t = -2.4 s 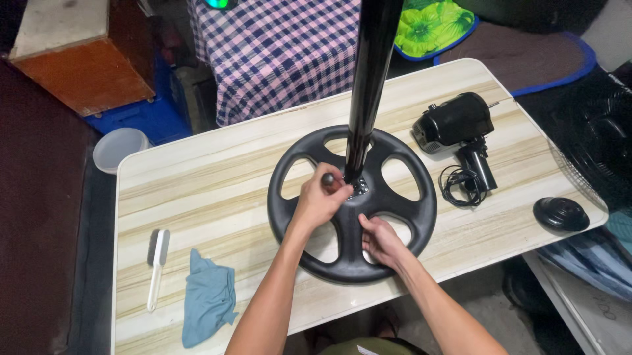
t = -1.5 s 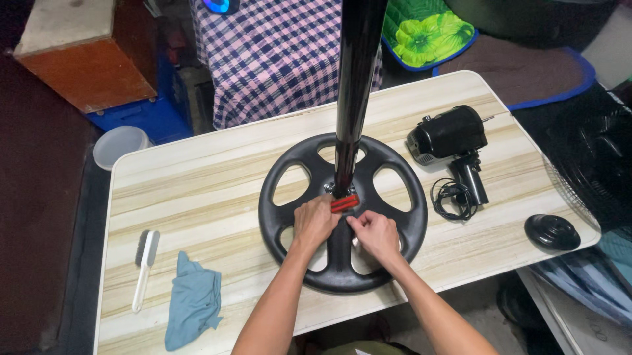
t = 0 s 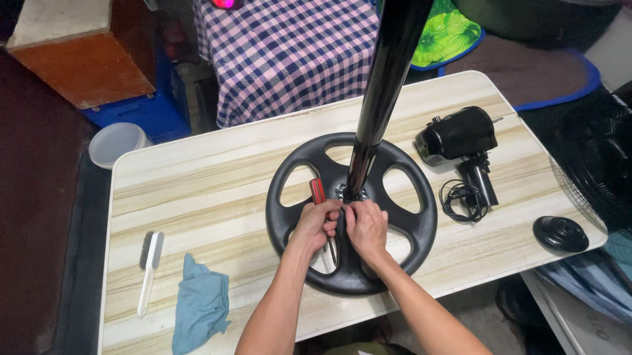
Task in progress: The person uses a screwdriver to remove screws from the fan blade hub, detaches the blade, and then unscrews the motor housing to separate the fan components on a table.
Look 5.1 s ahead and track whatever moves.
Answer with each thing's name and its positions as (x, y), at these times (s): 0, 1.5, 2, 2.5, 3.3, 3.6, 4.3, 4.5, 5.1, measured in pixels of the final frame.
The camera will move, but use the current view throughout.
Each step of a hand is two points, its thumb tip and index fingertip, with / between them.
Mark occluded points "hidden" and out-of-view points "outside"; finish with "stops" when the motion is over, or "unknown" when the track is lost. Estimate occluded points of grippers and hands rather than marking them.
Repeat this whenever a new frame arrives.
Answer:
red-handled screwdriver: (321, 202) (341, 182) (339, 182) (340, 186) (342, 185) (345, 184) (348, 193) (343, 190) (356, 212)
left hand: (336, 204)/(340, 204) (351, 182)/(342, 168) (349, 187)/(342, 177) (362, 188)/(339, 183) (356, 191)/(344, 181) (357, 191)/(345, 180) (362, 199)/(354, 188) (357, 187)/(343, 190) (351, 213)/(351, 207)
right hand: (348, 208)/(350, 209) (334, 247)/(379, 213) (349, 253)/(384, 208) (362, 255)/(379, 205) (364, 224)/(351, 216) (362, 225)/(345, 216) (363, 225)/(342, 217) stops

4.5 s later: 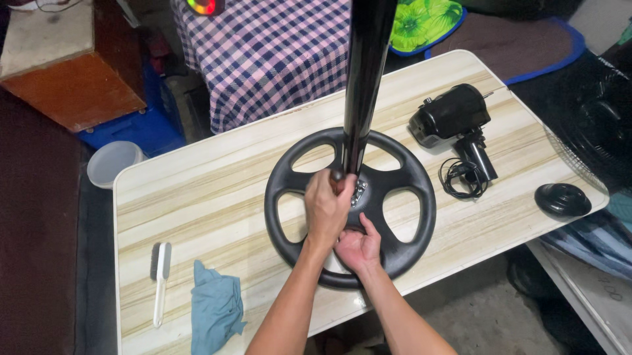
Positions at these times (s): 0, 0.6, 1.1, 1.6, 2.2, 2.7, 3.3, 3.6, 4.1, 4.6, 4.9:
red-handled screwdriver: (338, 181) (355, 202) (353, 192) (328, 208) (390, 204) (447, 197) (429, 197) (380, 201) (311, 173) (327, 161) (325, 159)
small silver screw: hidden hidden hidden (342, 217) (405, 211) (515, 197) (529, 222) stops
left hand: (352, 177)/(338, 182) (350, 204)/(349, 197) (357, 196)/(349, 191) (338, 213)/(335, 209) (399, 212)/(389, 202) (458, 205)/(446, 200) (442, 205)/(429, 201) (394, 203)/(385, 202) (321, 161)/(317, 164) (329, 154)/(327, 148) (334, 157)/(332, 158)
right hand: (362, 214)/(337, 210) (363, 215)/(338, 210) (363, 214)/(342, 213) (348, 222)/(347, 222) (402, 214)/(401, 210) (499, 205)/(501, 206) (491, 213)/(502, 202) (478, 207)/(491, 192) (367, 211)/(374, 190) (346, 205)/(361, 179) (350, 196)/(359, 173)

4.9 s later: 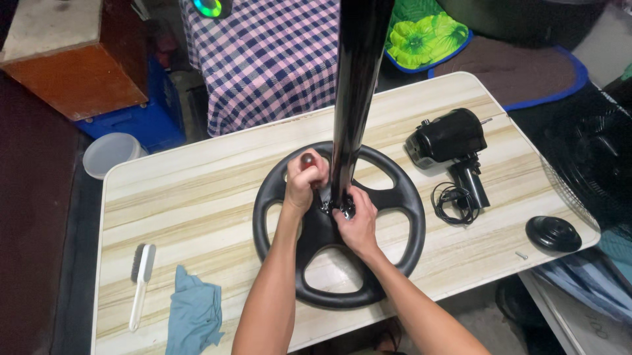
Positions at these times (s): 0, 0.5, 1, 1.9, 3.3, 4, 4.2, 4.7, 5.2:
left hand: (321, 171)/(319, 171) (322, 163)/(319, 175) (315, 158)/(323, 156) (331, 173)/(329, 156) (330, 181)/(317, 160) (327, 180)/(324, 156) (325, 178)/(324, 154) (329, 181)/(323, 157) (320, 181)/(313, 162)
right hand: (335, 210)/(346, 187) (337, 209)/(338, 185) (334, 204)/(351, 188) (324, 196)/(327, 174) (318, 196)/(328, 188) (322, 192)/(329, 162) (329, 192)/(328, 166) (349, 205)/(348, 176) (344, 222)/(376, 188)

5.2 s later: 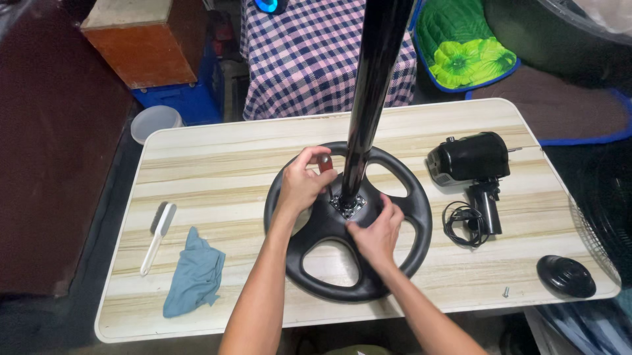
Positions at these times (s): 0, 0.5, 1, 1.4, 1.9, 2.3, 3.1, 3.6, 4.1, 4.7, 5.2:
red-handled screwdriver: (326, 170) (323, 175) (322, 179) (332, 177) (343, 176) (346, 178) (351, 174) (342, 176) (339, 175) (348, 179) (344, 178)
left hand: (333, 174)/(330, 156) (330, 180)/(328, 164) (332, 185)/(331, 173) (336, 187)/(339, 170) (349, 182)/(344, 168) (351, 185)/(341, 169) (349, 184)/(342, 163) (348, 186)/(343, 167) (347, 185)/(348, 162) (349, 191)/(352, 161) (351, 188)/(349, 155)
right hand: (350, 222)/(387, 195) (355, 252)/(392, 206) (382, 234)/(375, 178) (387, 220)/(370, 174) (340, 208)/(346, 202) (340, 208)/(343, 203) (341, 205)/(346, 201) (336, 203)/(347, 197) (342, 189)/(347, 174) (344, 195)/(348, 178) (344, 194)/(343, 181)

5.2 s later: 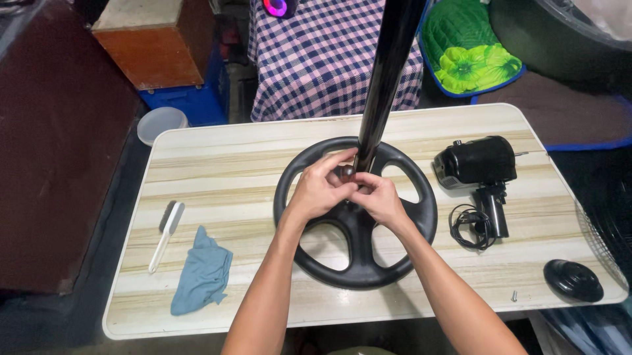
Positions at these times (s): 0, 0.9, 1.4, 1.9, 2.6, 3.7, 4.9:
red-handled screwdriver: (348, 176) (343, 173) (341, 172) (334, 173) (307, 150) (441, 224) (374, 219)
small silver screw: hidden hidden hidden hidden (347, 196) (509, 300) (517, 274)
left hand: (354, 185)/(353, 153) (348, 184)/(350, 159) (351, 187)/(351, 157) (353, 181)/(331, 168) (321, 141)/(302, 142) (448, 218)/(431, 213) (374, 205)/(363, 206)
right hand: (347, 192)/(346, 179) (348, 190)/(347, 174) (349, 191)/(347, 174) (354, 195)/(359, 191) (354, 200)/(356, 195) (504, 291)/(507, 291) (445, 235)/(455, 224)

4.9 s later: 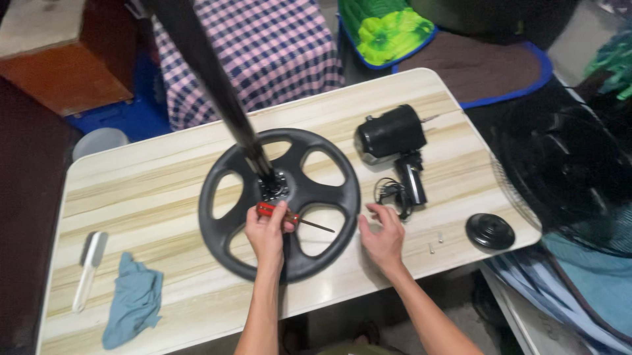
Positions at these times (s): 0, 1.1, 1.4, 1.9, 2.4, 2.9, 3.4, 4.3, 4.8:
red-handled screwdriver: (286, 216) (241, 257) (278, 262) (274, 242) (229, 196) (242, 194) (246, 192) (263, 185) (262, 203)
black round fan base with pole: (278, 199) (255, 210) (268, 213) (263, 211) (271, 213) stops
left hand: (282, 203)/(274, 205) (251, 246)/(244, 252) (286, 254)/(280, 257) (283, 234)/(276, 234) (239, 188)/(231, 185) (255, 190)/(244, 184) (260, 192)/(249, 183) (272, 176)/(256, 179) (271, 185)/(268, 200)
right hand: (360, 217)/(368, 204) (238, 172)/(239, 167) (254, 181)/(250, 166) (262, 184)/(254, 166) (296, 216)/(298, 212) (278, 221)/(283, 212) (277, 221)/(281, 213) (269, 208)/(273, 199) (258, 210)/(264, 204)

